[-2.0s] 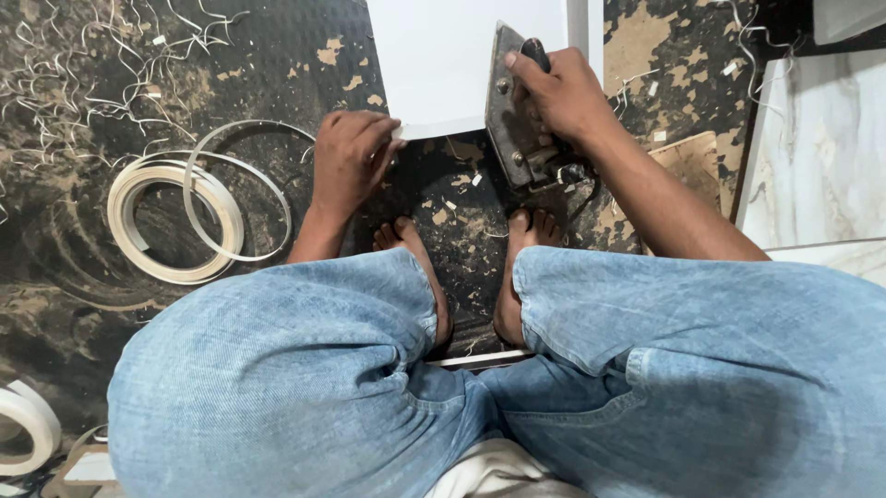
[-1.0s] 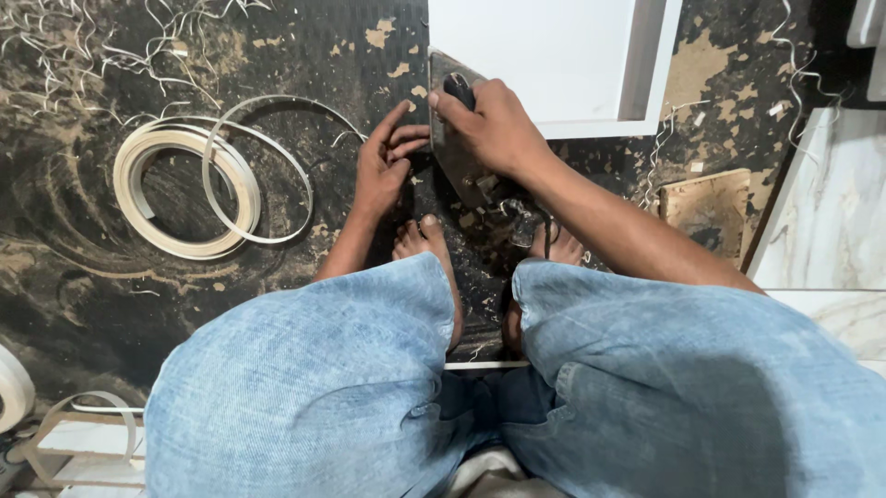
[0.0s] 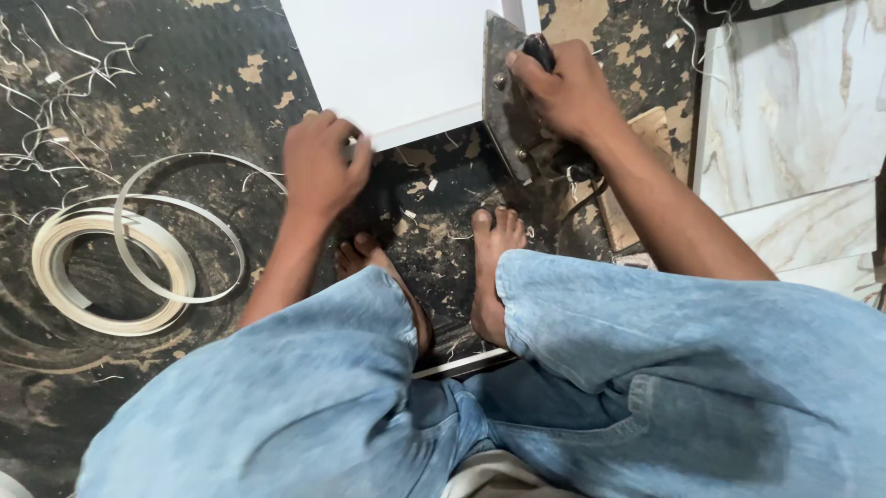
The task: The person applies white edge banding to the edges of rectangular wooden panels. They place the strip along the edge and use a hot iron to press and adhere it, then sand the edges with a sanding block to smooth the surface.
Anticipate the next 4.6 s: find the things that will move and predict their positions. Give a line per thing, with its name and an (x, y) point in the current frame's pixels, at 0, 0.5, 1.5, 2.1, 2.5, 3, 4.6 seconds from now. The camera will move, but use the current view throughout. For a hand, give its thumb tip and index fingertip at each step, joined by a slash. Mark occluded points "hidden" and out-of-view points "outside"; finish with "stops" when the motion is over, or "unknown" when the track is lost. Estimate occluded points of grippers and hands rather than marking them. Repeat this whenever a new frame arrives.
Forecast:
old metal clothes iron with black handle: (521, 105) (520, 104) (652, 153) stops
wooden drawer box with white-banded edges: (408, 58) (408, 58) (408, 58) (408, 58) (408, 58) (408, 58) (416, 87)
left hand: (367, 135)/(354, 144) (445, 93)/(423, 109) (386, 99)/(374, 124) (362, 108)/(353, 135) (440, 84)/(427, 110) (342, 105)/(339, 118) (294, 98)/(248, 8)
right hand: (515, 58)/(539, 96) (508, 63)/(532, 97) (406, 162)/(395, 102) (492, 129)/(490, 40) (450, 131)/(441, 63) (481, 147)/(495, 51) (552, 304)/(557, 291)

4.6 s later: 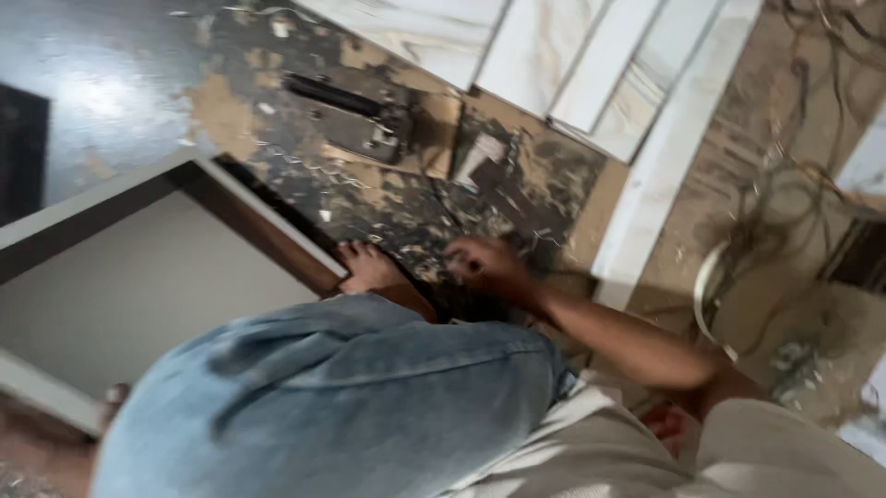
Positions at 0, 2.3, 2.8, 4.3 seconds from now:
wooden drawer box with white-banded edges: (145, 284) (107, 287) (87, 305) (182, 281)
flat dark metal scraper blade: hidden (187, 144) (293, 227) hidden
left hand: (65, 389)/outside (47, 355)/outside (18, 345)/(30, 372) (51, 283)/(42, 288)
right hand: (450, 260)/(447, 246) (115, 108)/(115, 116) (250, 195)/(254, 204) (298, 230)/(264, 213)

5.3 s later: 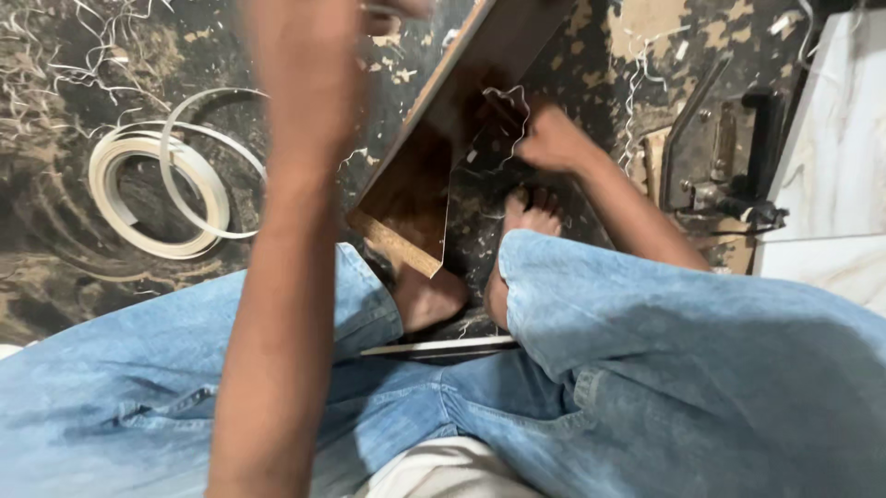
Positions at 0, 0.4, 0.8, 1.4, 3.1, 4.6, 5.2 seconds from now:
wooden drawer box with white-banded edges: (436, 118) (456, 72) (434, 40) (447, 47) (458, 56) (461, 54) (447, 25)
flat dark metal scraper blade: hidden (527, 156) (515, 86) (486, 157) hidden (535, 102) hidden
left hand: outside/(387, 1) (446, 208)/(378, 143) (449, 131)/(337, 10) (508, 26)/outside (509, 42)/outside (515, 21)/outside (509, 32)/outside
right hand: (495, 142)/(493, 109) (509, 181)/(549, 142) (503, 118)/(501, 108) (494, 155)/(496, 111) (535, 20)/outside (542, 128)/(558, 82) (479, 59)/(489, 6)

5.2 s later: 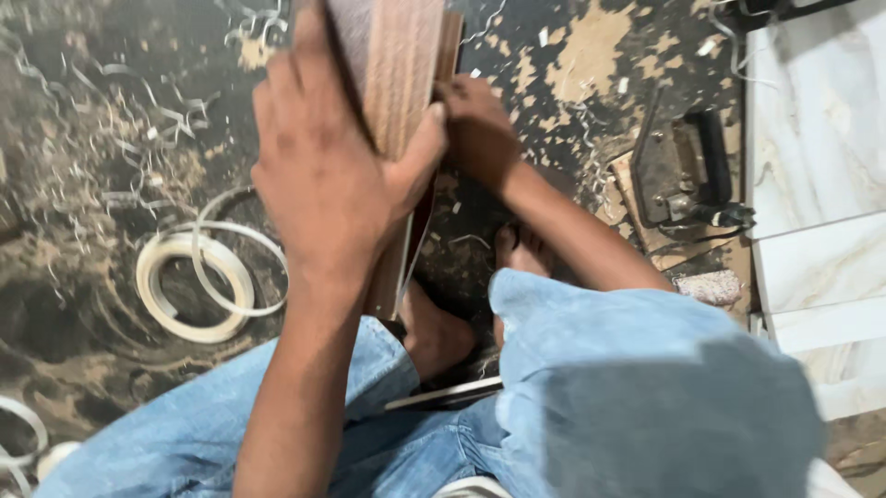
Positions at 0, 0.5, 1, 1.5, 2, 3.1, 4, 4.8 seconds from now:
wooden drawer box with white-banded edges: (395, 118) (345, 42) outside outside outside hidden outside outside
wooden drawer box with raw edges: hidden outside outside outside outside (417, 95) (382, 51) (382, 51)
roll of white edge banding: (194, 285) (194, 285) (194, 285) (194, 285) (194, 285) (194, 285) (147, 307) (114, 311)
left hand: (436, 120)/(306, 9) (292, 66)/outside outside (475, 121)/(478, 120) outside (262, 164)/(303, 133) (419, 216)/(420, 191) (393, 165)/(388, 150)
right hand: (445, 126)/(444, 83) (523, 105)/(562, 40) outside outside outside (699, 321)/(711, 314) (451, 177)/(442, 145) (474, 117)/(468, 95)

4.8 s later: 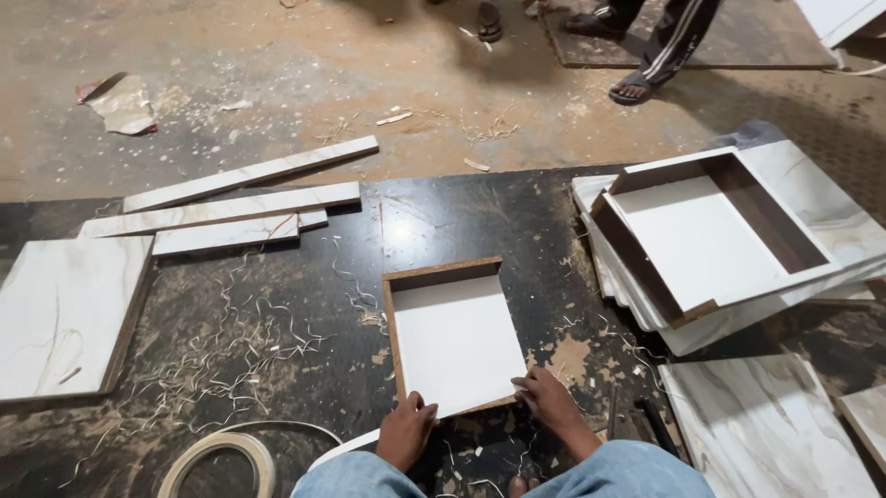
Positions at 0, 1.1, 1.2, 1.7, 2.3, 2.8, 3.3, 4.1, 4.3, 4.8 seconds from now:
old metal clothes iron with black handle: (642, 422) (642, 422) (642, 422) (642, 422) (642, 422) (647, 441) (648, 459) (559, 399) (557, 397) (540, 394)
roll of white edge banding: (217, 470) (229, 455) (230, 453) (235, 431) (242, 443) (248, 453) (262, 464) (267, 465) (271, 468) (274, 468)
left hand: (439, 417)/(437, 405) (425, 428)/(417, 417) (428, 430)/(425, 398) (531, 405)/(529, 401) (532, 407)/(528, 405) (531, 409)/(525, 407) (530, 413)/(523, 414) (523, 425)/(524, 414) (517, 426)/(519, 417) (508, 427)/(509, 413)
right hand: (506, 389)/(504, 374) (545, 397)/(533, 380) (546, 403)/(532, 380) (547, 397)/(530, 378) (546, 405)/(533, 385) (665, 434)/(672, 429) (648, 425)/(659, 451) (562, 386)/(579, 409) (561, 384)/(578, 409) (543, 381)/(560, 405)

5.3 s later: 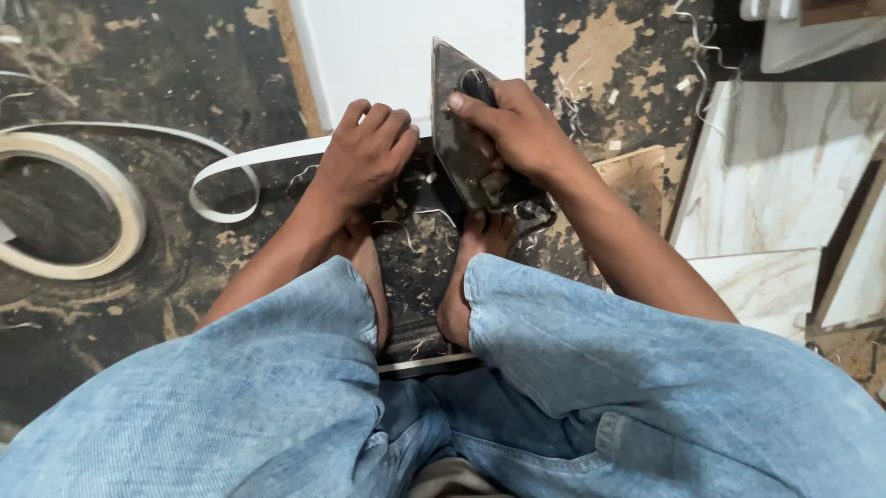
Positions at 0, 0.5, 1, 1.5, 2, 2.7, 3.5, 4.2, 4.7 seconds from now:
old metal clothes iron with black handle: (471, 131) (396, 141) (320, 141) (302, 137) (320, 135) (327, 107) (325, 125) (392, 128) (364, 128)
roll of white edge banding: (62, 205) outside outside outside outside outside stops
left hand: (404, 146)/(408, 131) (328, 155)/(332, 136) (338, 139)/(322, 115) (338, 134)/(331, 117) (334, 132)/(328, 119) (290, 116)/(275, 85) (306, 177)/(317, 111) (313, 167)/(304, 123) (309, 175)/(273, 97)
right hand: (456, 101)/(478, 137) (388, 105)/(413, 145) (340, 106)/(369, 142) (323, 106)/(360, 135) (333, 107)/(364, 135) (317, 80)/(338, 102) (312, 92)/(324, 107) (391, 69)/(418, 113) (365, 85)/(390, 119)

